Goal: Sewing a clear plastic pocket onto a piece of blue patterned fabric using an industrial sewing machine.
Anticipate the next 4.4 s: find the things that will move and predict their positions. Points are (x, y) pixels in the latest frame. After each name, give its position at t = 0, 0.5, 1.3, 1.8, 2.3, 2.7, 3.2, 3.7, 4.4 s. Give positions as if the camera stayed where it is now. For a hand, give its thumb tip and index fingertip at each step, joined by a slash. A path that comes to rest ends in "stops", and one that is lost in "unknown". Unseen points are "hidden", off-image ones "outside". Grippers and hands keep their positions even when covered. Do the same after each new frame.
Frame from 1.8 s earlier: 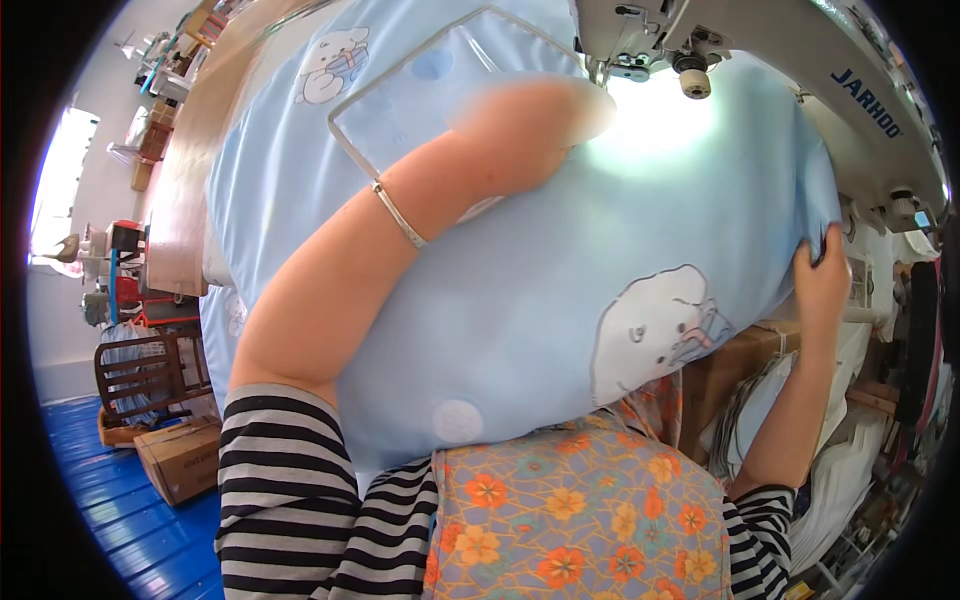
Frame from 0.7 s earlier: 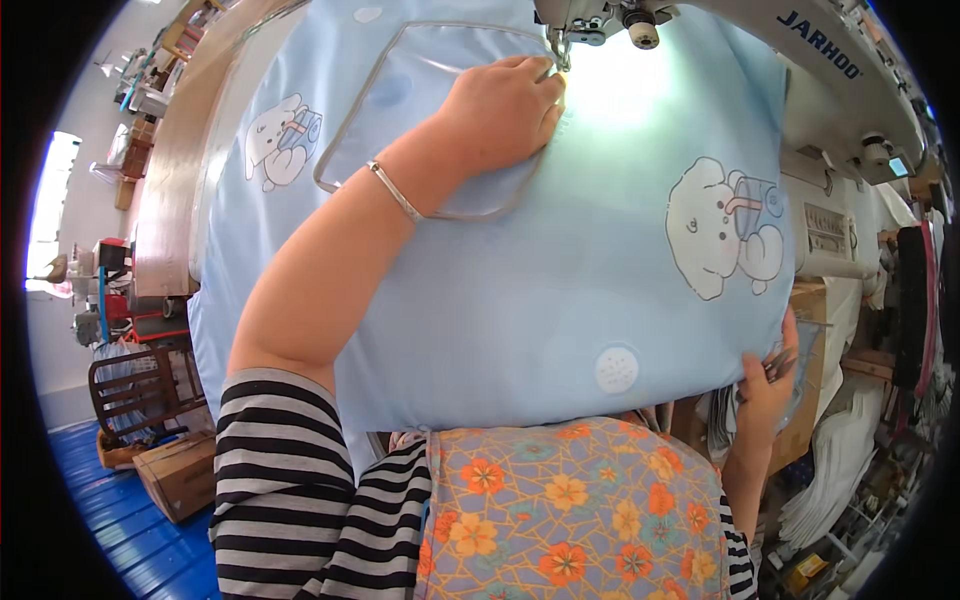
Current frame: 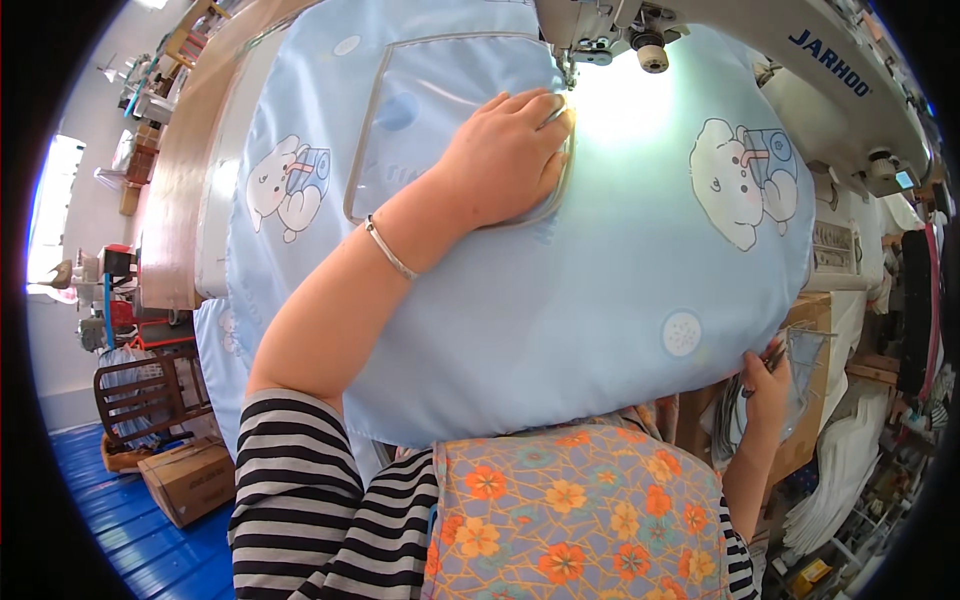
light blue puppy-print fabric panel: (525, 232) (526, 221) (540, 189) (532, 180) (532, 176) (507, 186) (500, 204) (503, 215) (475, 202)
clear plastic pocket with grey trim: (456, 126) (462, 115) (467, 85) (449, 78) (438, 70) (430, 74) (439, 139) (445, 135) (446, 129)
small dark thread snips: (774, 355) (767, 363) (755, 375) (810, 278) (603, 358) (710, 325) (759, 281) (798, 238) (682, 219)
left hand: (557, 149)/(569, 116) (555, 149)/(566, 114) (540, 138)/(566, 113) (522, 122)/(553, 106) (518, 107)/(549, 96) (528, 107)/(548, 95) (559, 142)/(563, 111) (557, 137)/(567, 104) (562, 200)/(575, 157)
right hand: (752, 351)/(763, 329) (721, 360)/(711, 351) (733, 346)/(744, 332) (787, 259)/(809, 248) (592, 356)/(586, 332) (678, 312)/(672, 297) (764, 191)/(759, 181) (769, 238)/(761, 216) (670, 202)/(665, 180)

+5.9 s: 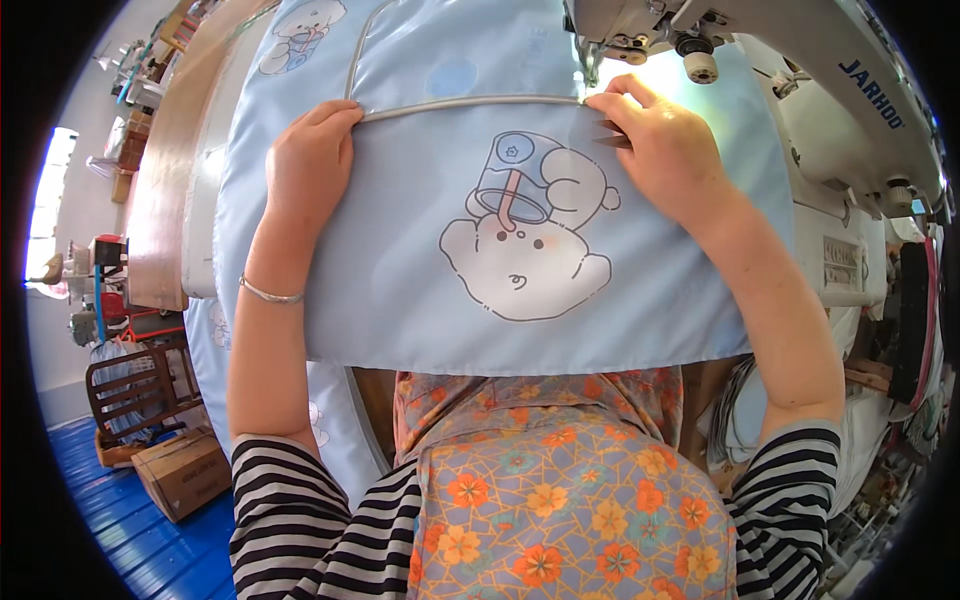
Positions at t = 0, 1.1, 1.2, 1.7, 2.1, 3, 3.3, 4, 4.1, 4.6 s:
light blue puppy-print fabric panel: (502, 142) (436, 125) (436, 125) (436, 125) (437, 125) (413, 135) (382, 119) outside outside hidden
clear plastic pocket with grey trim: (468, 45) (455, 30) (455, 30) (455, 30) (455, 30) (386, 53) (382, 44) outside hidden hidden
small dark thread snips: (615, 138) (581, 164) (525, 143) (369, 105) (773, 187) (759, 214) (760, 188) (741, 143) (749, 146) (759, 127)
left hand: (341, 129)/(356, 115) (327, 160)/(316, 129) (343, 134)/(333, 118) (338, 119)/(334, 122) (413, 326)/(422, 262) (370, 346)/(384, 314) (430, 330)/(442, 297) outside outside (368, 328)/(345, 304)
right hand: (620, 138)/(600, 113) (576, 160)/(553, 134) (476, 145)/(468, 130) (368, 113)/(379, 97) (744, 181)/(757, 161) (730, 213)/(733, 182) (733, 179)/(734, 159) (726, 137)/(717, 124) (731, 139)/(721, 127) (747, 116)/(734, 102)

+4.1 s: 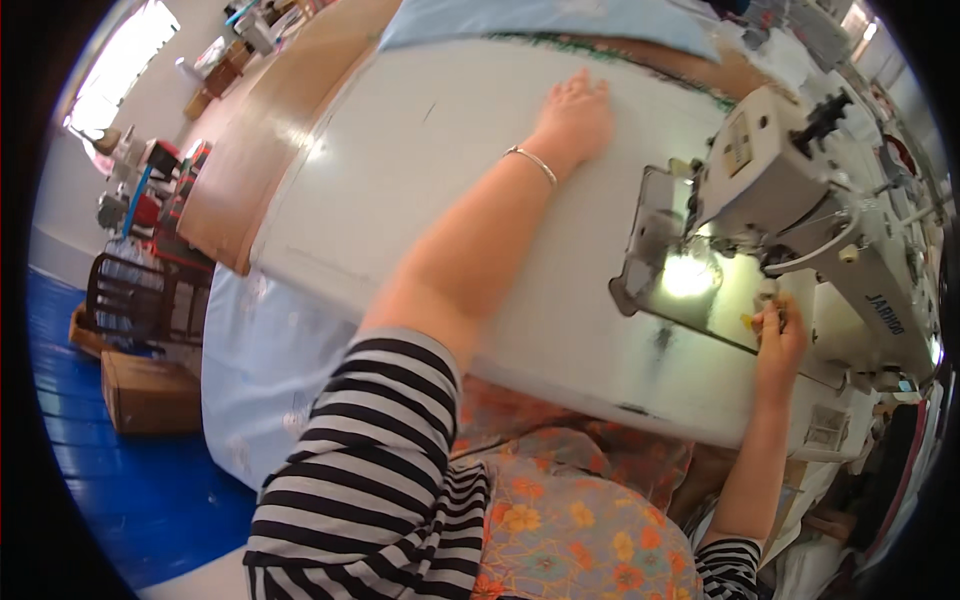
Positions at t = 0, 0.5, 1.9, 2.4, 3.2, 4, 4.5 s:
light blue puppy-print fabric panel: (278, 375) (278, 375) (451, 286) (524, 304) (549, 284) (552, 288) (555, 291)
small dark thread snips: (780, 316) (794, 300) (636, 354) hidden hidden (762, 450) hidden
left hand: (603, 112)/(604, 88) (402, 362)/(388, 333) (634, 261)/(655, 228) (431, 153)/(420, 131) (335, 168)/(320, 156) (337, 157)/(322, 130) (668, 132)/(661, 109)
right hand: (768, 308)/(764, 296) (787, 289)/(781, 273) (650, 346)/(637, 324) (720, 455)/(717, 436) (753, 441)/(754, 422) (762, 439)/(760, 419) (761, 440)/(762, 424)

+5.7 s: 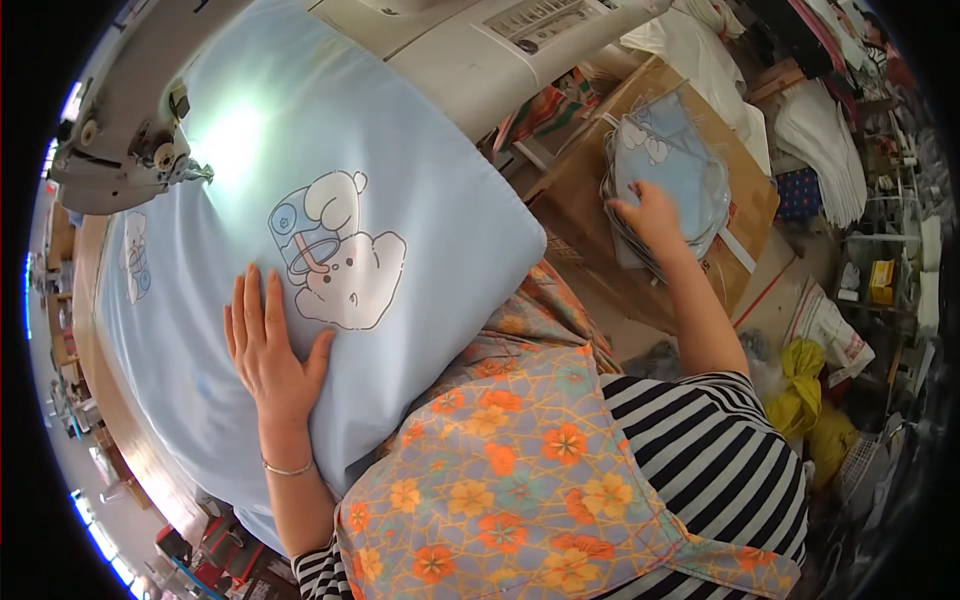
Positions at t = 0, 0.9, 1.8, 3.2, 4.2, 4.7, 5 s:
light blue puppy-print fabric panel: (293, 247) (293, 247) (293, 247) (293, 247) (285, 307) (247, 327) (246, 327)
clear plastic pocket with grey trim: (670, 177) (263, 345) (268, 378) (225, 299) (205, 290) (198, 276) (191, 288)
small dark thread snips: hidden (306, 310) (281, 179) (265, 172) (295, 229) (291, 224) (302, 232)
left hand: (320, 325)/(271, 271) (227, 374)/(191, 352) (238, 253)/(240, 243) (242, 200)/(229, 180) (218, 481)/(213, 487) (213, 393)/(190, 369) (215, 380)/(207, 361)
right hand: (617, 198)/(628, 186) (306, 328)/(279, 311) (259, 227)/(257, 220) (266, 171)/(250, 171) (291, 218)/(264, 224) (290, 218)/(264, 221) (304, 226)/(270, 229)

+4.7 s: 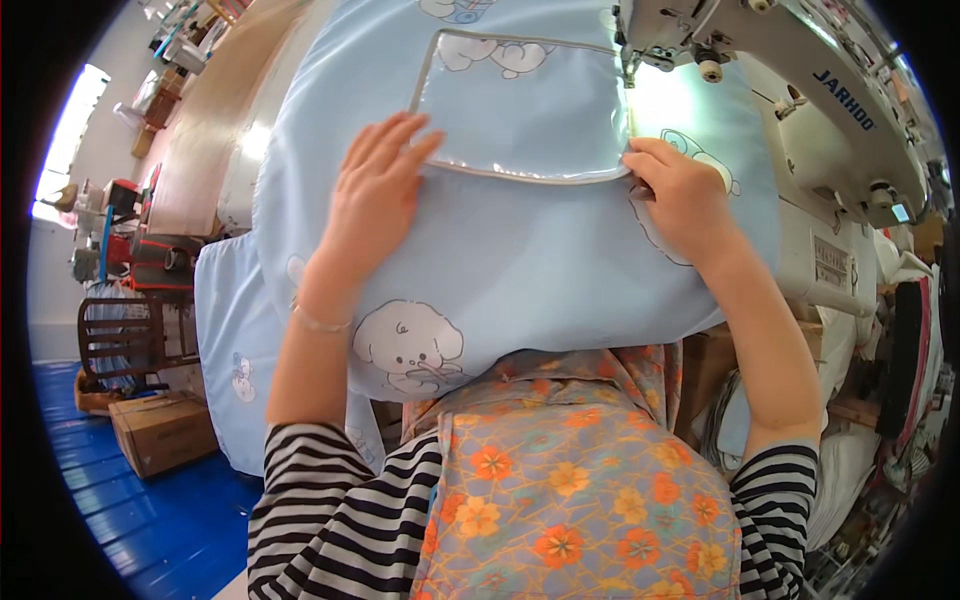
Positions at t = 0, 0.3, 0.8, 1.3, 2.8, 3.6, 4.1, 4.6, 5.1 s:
light blue puppy-print fabric panel: (510, 187) (511, 187) (532, 170) (537, 179) (539, 164) (551, 186) (549, 200) (548, 192) (553, 204)
clear plastic pocket with grey trim: (525, 108) (522, 108) (518, 109) (521, 108) (514, 63) (498, 70) (498, 91) (502, 102) (510, 110)
small dark thread snips: (641, 190) (640, 204) (649, 214) (746, 348) hidden (798, 310) (774, 337) (749, 362) (803, 328)
left hand: (399, 179)/(417, 140) (427, 177)/(444, 157) (608, 168)/(638, 136) (608, 171)/(631, 144) (592, 99)/(614, 98) (598, 106)/(611, 97) (595, 113)/(607, 103) (600, 114)/(608, 101) (605, 119)/(611, 102)
right hand: (641, 186)/(630, 164) (639, 201)/(628, 174) (654, 224)/(647, 192) (720, 339)/(727, 328) (688, 362)/(699, 348) (781, 283)/(804, 272) (792, 270)/(804, 255) (722, 354)/(733, 332) (780, 321)/(789, 292)

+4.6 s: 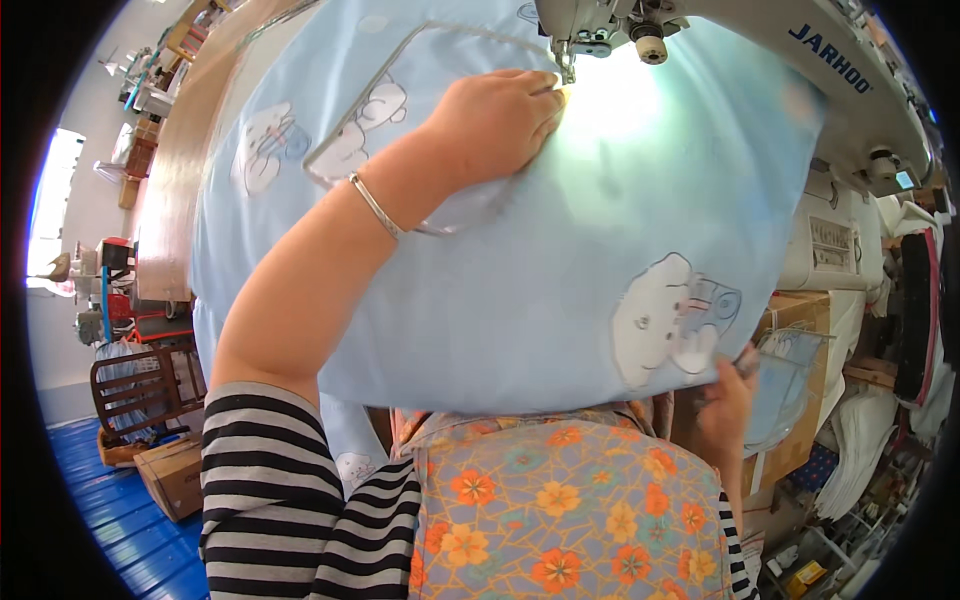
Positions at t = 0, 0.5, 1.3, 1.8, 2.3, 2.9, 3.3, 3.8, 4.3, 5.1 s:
light blue puppy-print fabric panel: (502, 210) (510, 220) (507, 223) (511, 204) (514, 206) (523, 202) (521, 186) (532, 169) (529, 177) (509, 180)
clear plastic pocket with grey trim: (435, 123) (444, 131) (453, 124) (454, 99) (459, 99) (459, 94) (457, 78) (456, 62) (447, 71) (433, 58)
small dark thread snips: (746, 361) (804, 319) (743, 360) (782, 348) (680, 400) (722, 396) (736, 382) (767, 337) (802, 270) (624, 354)
left hand: (544, 116)/(553, 98) (551, 120)/(556, 99) (558, 167)/(571, 129) (554, 137)/(564, 102) (544, 163)/(563, 131) (568, 175)/(571, 133) (564, 155)/(566, 113) (558, 138)/(557, 96) (554, 131)/(552, 98) (525, 101)/(549, 88)
right hand: (715, 357)/(727, 330) (778, 314)/(787, 279) (730, 347)/(735, 338) (764, 334)/(769, 322) (698, 374)/(697, 355) (701, 374)/(714, 356) (717, 356)/(726, 349) (745, 314)/(761, 301) (780, 248)/(794, 239) (587, 355)/(583, 332)

